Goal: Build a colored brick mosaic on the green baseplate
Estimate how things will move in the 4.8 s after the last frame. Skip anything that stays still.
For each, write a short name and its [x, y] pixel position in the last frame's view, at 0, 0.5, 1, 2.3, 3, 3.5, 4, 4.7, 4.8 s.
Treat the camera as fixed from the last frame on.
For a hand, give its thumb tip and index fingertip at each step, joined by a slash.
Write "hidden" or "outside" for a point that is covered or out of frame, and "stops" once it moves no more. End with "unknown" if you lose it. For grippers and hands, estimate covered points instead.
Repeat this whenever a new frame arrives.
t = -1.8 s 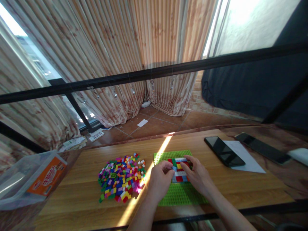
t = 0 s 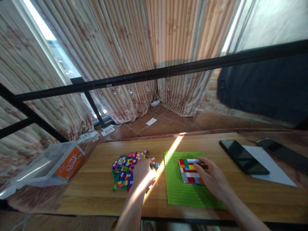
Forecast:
left hand: [151, 169]/[153, 168] [163, 164]/[165, 164] [181, 169]/[184, 170] [181, 166]/[183, 169] [180, 166]/[181, 168] [161, 162]/[162, 164] [149, 177]/[154, 174] [149, 178]/[151, 174] [150, 179]/[152, 174]
right hand: [196, 164]/[196, 159] [197, 163]/[197, 158] [198, 163]/[198, 158] [187, 164]/[194, 155] [188, 164]/[194, 155] [199, 158]/[199, 154] [200, 159]/[198, 156] [197, 161]/[196, 159] [197, 161]/[196, 159]

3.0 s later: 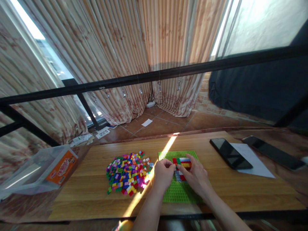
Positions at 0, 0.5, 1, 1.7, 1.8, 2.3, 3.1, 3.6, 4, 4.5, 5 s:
small yellow brick: hidden hidden hidden [145, 174] [145, 174] [147, 174] [180, 167] [160, 168] [147, 168] [146, 172] [146, 172]
left hand: [173, 165]/[174, 167] [154, 162]/[156, 164] [143, 178]/[148, 174] [144, 179]/[146, 174] [145, 179]/[146, 175] [143, 173]/[146, 172] [181, 168]/[185, 167] [179, 169]/[183, 169] [148, 171]/[151, 168] [138, 178]/[146, 169] [141, 173]/[146, 168]
right hand: [181, 163]/[186, 154] [191, 156]/[191, 153] [192, 157]/[191, 155] [189, 160]/[189, 158] [189, 160]/[189, 158] [189, 159]/[188, 158] [183, 168]/[177, 166] [179, 170]/[175, 169] [178, 167]/[174, 167] [180, 166]/[175, 167] [195, 158]/[191, 159]

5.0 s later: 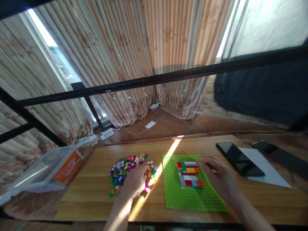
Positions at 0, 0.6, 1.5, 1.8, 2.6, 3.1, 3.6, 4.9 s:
left hand: [144, 176]/[150, 171] [140, 174]/[145, 172] [117, 210]/[120, 199] [110, 208]/[112, 196] [118, 203]/[119, 190] [127, 200]/[131, 192] [121, 197]/[125, 195] [125, 200]/[128, 193]
right hand: [201, 163]/[197, 163] [197, 165]/[193, 166] [147, 226]/[138, 225] outside/[131, 218] [135, 218]/[129, 200] [138, 209]/[133, 194] [138, 199]/[133, 189] [139, 199]/[135, 194]

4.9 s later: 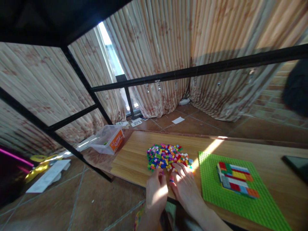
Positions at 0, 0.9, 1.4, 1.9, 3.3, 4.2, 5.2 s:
small dark blue brick: [172, 182] [175, 173] [178, 172] [177, 172] [231, 169] [228, 170] [228, 170]
left hand: [163, 176]/[164, 172] [179, 171]/[175, 170] [180, 172]/[177, 172] [179, 171]/[176, 169] [228, 172]/[232, 169] [224, 169]/[229, 169] [220, 170]/[225, 168]
right hand: [175, 180]/[171, 174] [178, 172]/[175, 171] [179, 169]/[178, 175] [184, 164]/[180, 162] [236, 171]/[228, 169] [235, 170]/[229, 172] [235, 169]/[229, 167]

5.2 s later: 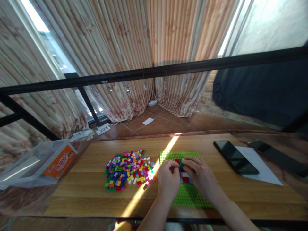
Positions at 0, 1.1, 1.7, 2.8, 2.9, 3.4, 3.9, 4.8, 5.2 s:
small blue brick: hidden hidden hidden hidden hidden hidden [169, 165] [174, 161] [178, 164]
left hand: [175, 169]/[179, 166] [177, 166]/[176, 161] [175, 163]/[175, 159] [135, 176]/[140, 170] [138, 174]/[143, 168] [155, 164]/[156, 168] [169, 168]/[173, 159] [176, 167]/[177, 153] [174, 167]/[174, 158]
right hand: [185, 165]/[182, 163] [186, 165]/[186, 157] [190, 162]/[189, 154] [187, 167]/[178, 161] [186, 167]/[177, 161] [193, 165]/[185, 156] [205, 156]/[199, 154] [198, 169]/[194, 167] [190, 170]/[186, 168]

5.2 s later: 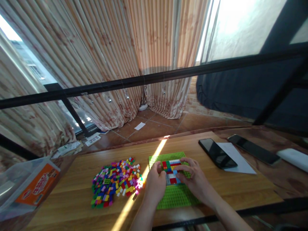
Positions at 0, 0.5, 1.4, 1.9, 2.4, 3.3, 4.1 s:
small blue brick: [167, 169] [172, 172] [174, 172] [172, 171] stops
left hand: [163, 172]/[162, 163] [169, 172]/[165, 164] [172, 169]/[165, 164] [169, 170]/[164, 164] [165, 174]/[166, 166] [105, 197]/[111, 192] [109, 189]/[111, 187]
right hand: [178, 173]/[174, 171] [177, 173]/[175, 169] [177, 173]/[175, 168] [177, 172]/[176, 166] [179, 167]/[177, 164] [173, 165]/[172, 163] [178, 161]/[176, 159]

